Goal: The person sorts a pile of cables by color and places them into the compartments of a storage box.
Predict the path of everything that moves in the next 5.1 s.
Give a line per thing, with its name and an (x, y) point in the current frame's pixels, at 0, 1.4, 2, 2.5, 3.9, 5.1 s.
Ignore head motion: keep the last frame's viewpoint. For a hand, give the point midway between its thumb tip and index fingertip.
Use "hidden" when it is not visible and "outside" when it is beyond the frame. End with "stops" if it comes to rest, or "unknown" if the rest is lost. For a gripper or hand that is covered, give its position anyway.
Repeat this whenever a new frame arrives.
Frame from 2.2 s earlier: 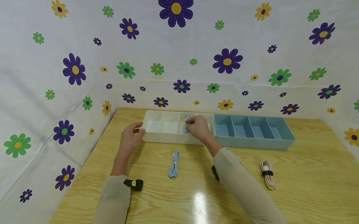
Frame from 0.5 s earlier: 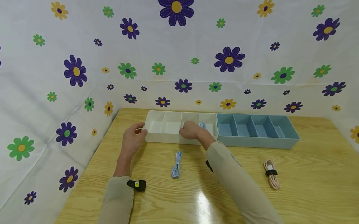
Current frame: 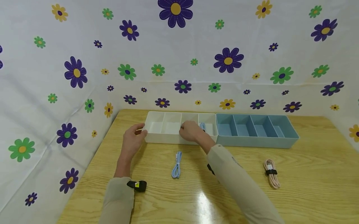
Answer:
light blue coiled cable: (177, 166) (177, 166) (177, 166) (177, 166) (176, 165) (176, 155)
right hand: (178, 131) (175, 128) (173, 141) (174, 154) (173, 162) (172, 155)

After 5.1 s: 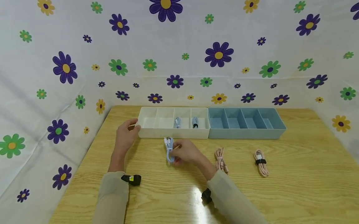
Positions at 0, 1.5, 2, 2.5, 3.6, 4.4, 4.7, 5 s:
light blue coiled cable: (169, 150) (169, 122) (165, 120) (162, 117) (161, 123) (162, 125) stops
right hand: (165, 150) (164, 124) (161, 121) (158, 119) (158, 124) (155, 119) (156, 115) (158, 115)

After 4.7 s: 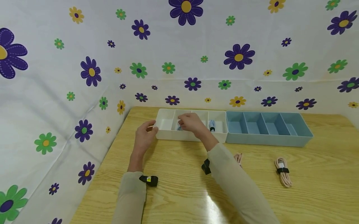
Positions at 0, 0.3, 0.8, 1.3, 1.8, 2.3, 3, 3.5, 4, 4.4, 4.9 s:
right hand: (173, 117) (175, 117) (177, 117) (175, 125) (186, 138) (201, 143) (217, 146) (238, 141) (253, 136) (251, 138) (250, 139)

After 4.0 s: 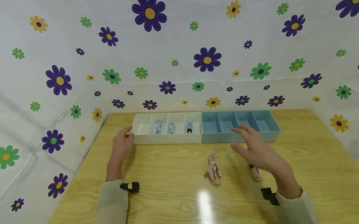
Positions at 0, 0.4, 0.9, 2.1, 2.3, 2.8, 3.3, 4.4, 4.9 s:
right hand: (222, 135) (221, 137) (220, 138) (204, 155) (203, 158) (202, 159) (201, 160) (200, 166) (200, 167)

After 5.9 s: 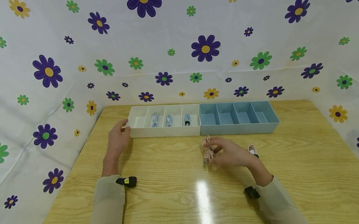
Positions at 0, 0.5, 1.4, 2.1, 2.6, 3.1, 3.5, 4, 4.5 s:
pink coiled cable: (208, 150) (210, 139) (208, 114) (206, 112) stops
right hand: (199, 151) (203, 139) (201, 111) (199, 109) (199, 109) (203, 112) stops

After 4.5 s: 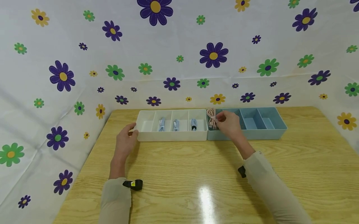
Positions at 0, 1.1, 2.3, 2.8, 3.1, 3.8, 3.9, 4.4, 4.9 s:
right hand: (208, 119) (208, 119) (210, 131) (218, 141) (226, 141) (246, 139) (247, 138) (249, 144) (249, 157)

